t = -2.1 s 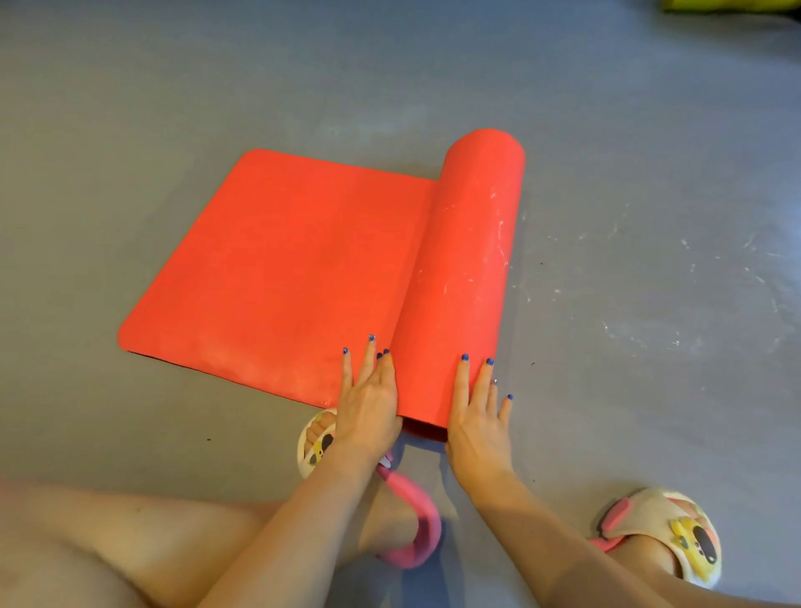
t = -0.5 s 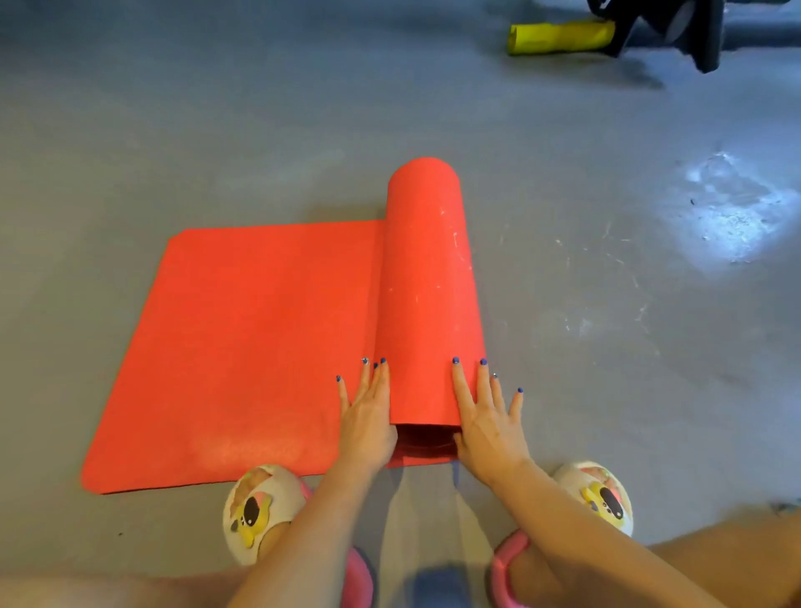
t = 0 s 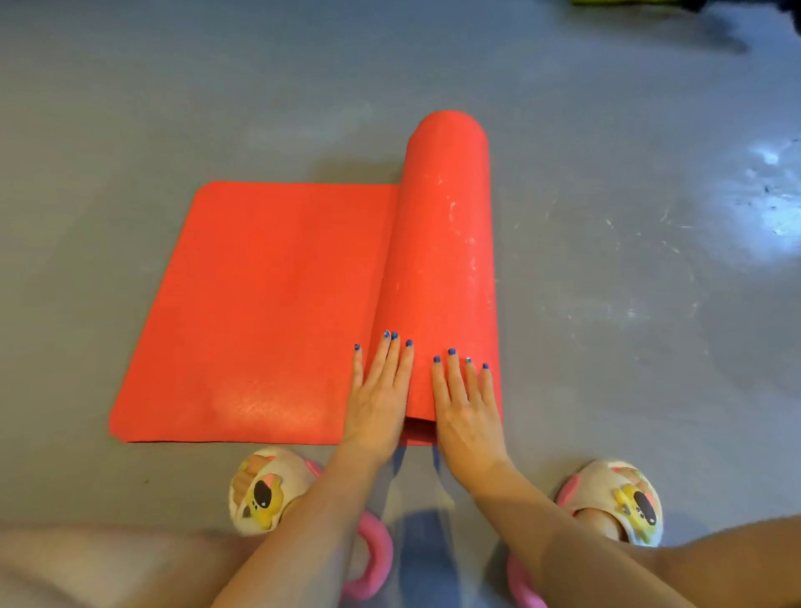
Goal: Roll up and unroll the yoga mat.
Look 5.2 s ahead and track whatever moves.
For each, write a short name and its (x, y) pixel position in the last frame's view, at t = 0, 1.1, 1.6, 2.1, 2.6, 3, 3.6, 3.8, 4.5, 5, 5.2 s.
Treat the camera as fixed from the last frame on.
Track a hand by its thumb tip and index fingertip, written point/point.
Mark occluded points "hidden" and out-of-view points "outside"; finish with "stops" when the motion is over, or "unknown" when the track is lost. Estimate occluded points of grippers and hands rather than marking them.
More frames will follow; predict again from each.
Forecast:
red yoga mat: (357, 295) (306, 278) (305, 280) (411, 286) (578, 300) (556, 307) (522, 293) (523, 293) (500, 280) (489, 285) (517, 267)
left hand: (387, 395)/(401, 345) (293, 397)/(308, 340) (291, 400)/(305, 342) (438, 388)/(444, 335) (553, 371)/(565, 319) (456, 423)/(469, 357) (421, 406)/(444, 345) (470, 385)/(479, 328) (451, 374)/(467, 335) (386, 341)/(417, 295) (414, 313)/(437, 269)
right hand: (450, 423)/(446, 364) (361, 410)/(348, 348) (420, 400)/(407, 339) (591, 378)/(563, 322) (719, 376)/(705, 336) (604, 406)/(578, 355) (564, 459)/(567, 367) (560, 457)/(562, 371) (525, 413)/(515, 345) (563, 426)/(570, 343) (648, 326)/(626, 282)

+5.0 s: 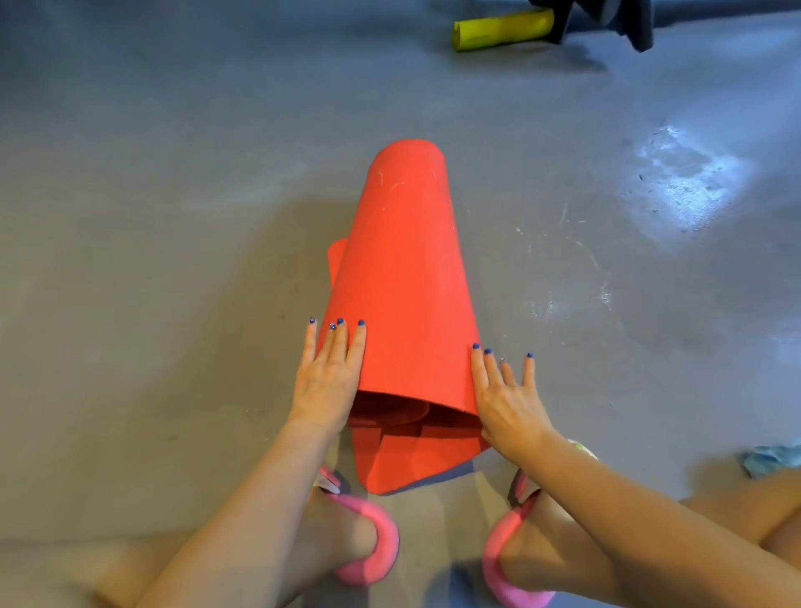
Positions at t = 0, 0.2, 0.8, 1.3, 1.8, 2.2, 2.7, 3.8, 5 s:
red yoga mat: (404, 307) (420, 288) (448, 209) (429, 226) (490, 197) (567, 194) (531, 226) (590, 209) (557, 201)
left hand: (323, 377)/(344, 329) (341, 346)/(357, 303) (389, 236)/(424, 198) (400, 264)/(412, 259) (461, 256)/(462, 253) (507, 273)/(510, 275) (525, 306)/(523, 304) (506, 305)/(552, 255) (441, 289)/(482, 245)
right hand: (495, 417)/(483, 343) (533, 315)/(511, 282) (565, 207)/(545, 201) (556, 302)/(542, 240) (648, 174)/(620, 160) (706, 236)/(679, 219) (630, 314)/(613, 295) (710, 314)/(692, 263) (548, 298)/(551, 252)

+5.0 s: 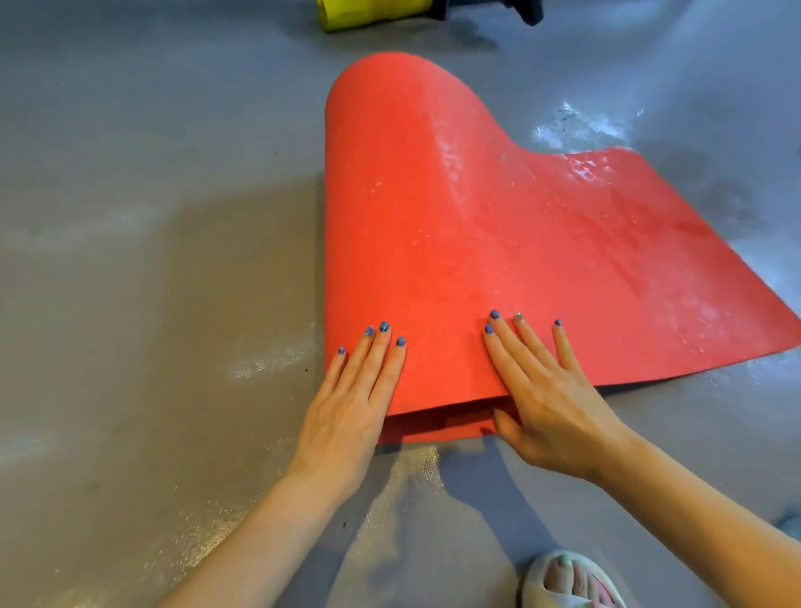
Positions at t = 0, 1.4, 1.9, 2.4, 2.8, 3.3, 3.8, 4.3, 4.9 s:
red yoga mat: (488, 257) (423, 254) (441, 251) (433, 257) (443, 305) (487, 302) (644, 303) (448, 306) (283, 390)
left hand: (336, 422)/(388, 341) (233, 405)/(282, 312) (257, 418)/(263, 324) (174, 411)/(214, 317) (106, 499)/(195, 408) (140, 466)/(165, 336) (306, 507)/(264, 361) outside outside
right hand: (501, 408)/(493, 333) (457, 392)/(435, 331) (524, 392)/(467, 316) (557, 398)/(487, 317) (367, 468)/(300, 340) (325, 375)/(309, 259) (601, 282)/(562, 127) (378, 412)/(327, 204) (285, 517)/(208, 363)

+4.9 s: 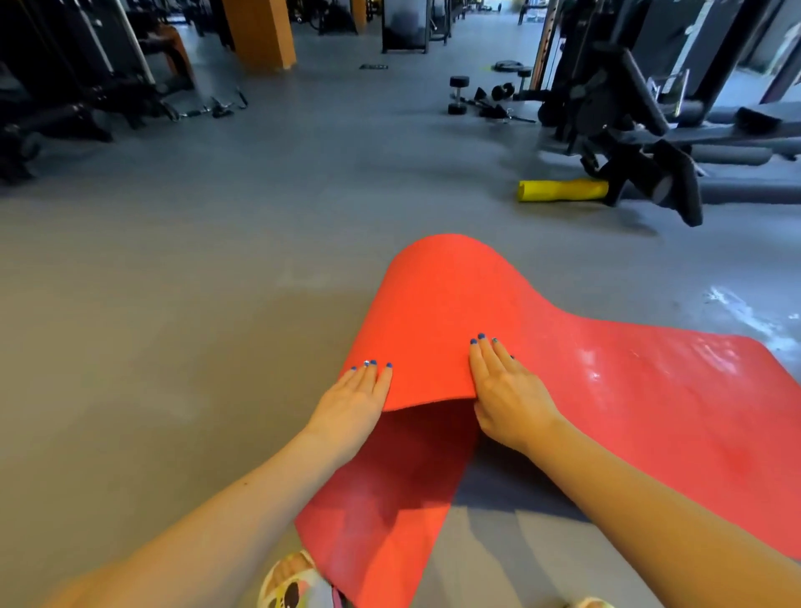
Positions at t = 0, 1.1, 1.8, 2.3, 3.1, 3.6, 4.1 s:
red yoga mat: (513, 376) (433, 341) (382, 365) (395, 372) (467, 391) (499, 396) (510, 428)
left hand: (357, 403)/(387, 353) (330, 354)/(353, 342) (255, 450)/(304, 410) (331, 454)/(363, 407) (378, 457)/(424, 411) (387, 466)/(440, 445) (406, 560)/(456, 518)
right hand: (497, 420)/(485, 361) (490, 414)/(465, 356) (411, 438)/(375, 397) (474, 450)/(442, 411) (550, 523)/(531, 461) (614, 457)/(588, 426) (674, 546)/(644, 510)

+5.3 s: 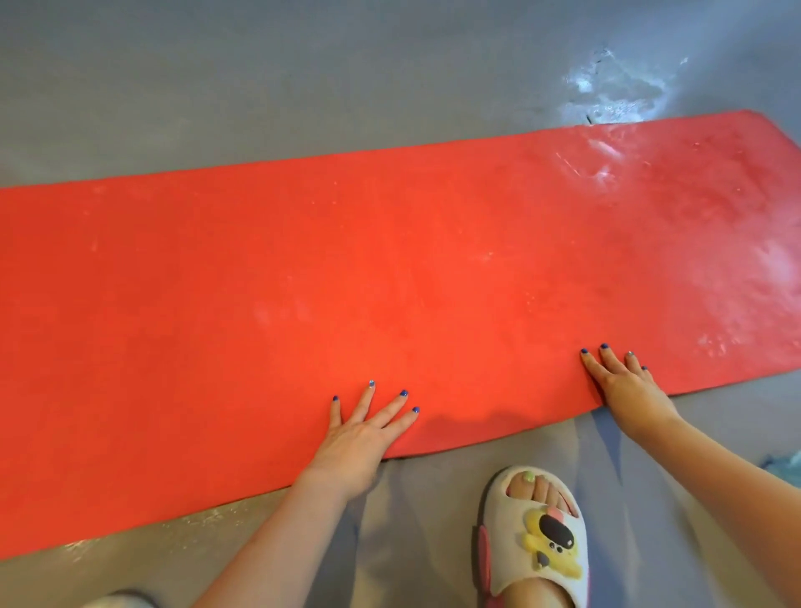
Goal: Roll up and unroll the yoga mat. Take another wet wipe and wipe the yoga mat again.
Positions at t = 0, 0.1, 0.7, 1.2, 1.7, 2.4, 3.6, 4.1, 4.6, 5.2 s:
red yoga mat: (388, 301) (390, 301) (769, 332) stops
blue wet wipes pack: (786, 469) (786, 469) (786, 469) (786, 469) (786, 469) outside outside outside outside outside
left hand: (351, 446)/(417, 401) (361, 456)/(413, 401) (545, 359)/(540, 320) unknown
right hand: (627, 389)/(590, 344) (621, 400)/(590, 349) outside outside outside outside outside outside outside outside

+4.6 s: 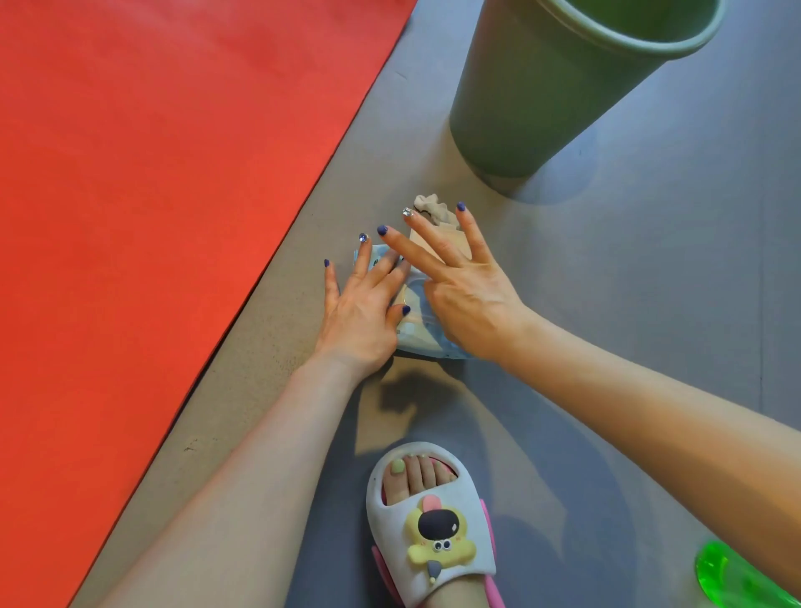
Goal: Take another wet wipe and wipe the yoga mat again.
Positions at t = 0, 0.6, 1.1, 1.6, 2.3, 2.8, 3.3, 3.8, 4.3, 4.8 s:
blue wet wipes pack: (423, 305) (428, 304) (436, 305) (439, 310) (440, 304) (389, 350) (422, 315) (405, 411) stops
white wet wipe: hidden (439, 297) (488, 258) (485, 211) (415, 247) (282, 317) (268, 426) hidden hidden hidden
left hand: (396, 300)/(405, 244) (397, 299)/(403, 246) (397, 300)/(403, 247) (393, 291)/(391, 214) (420, 293)/(390, 207) (235, 334)/(263, 308) (201, 432)/(251, 358) unknown
right hand: (431, 298)/(433, 291) (451, 288)/(467, 299) (550, 196)/(550, 228) (558, 116)/(555, 149) (445, 195)/(442, 205) (378, 282)/(373, 293) (400, 363)/(410, 310) (197, 471)/(171, 319) unknown

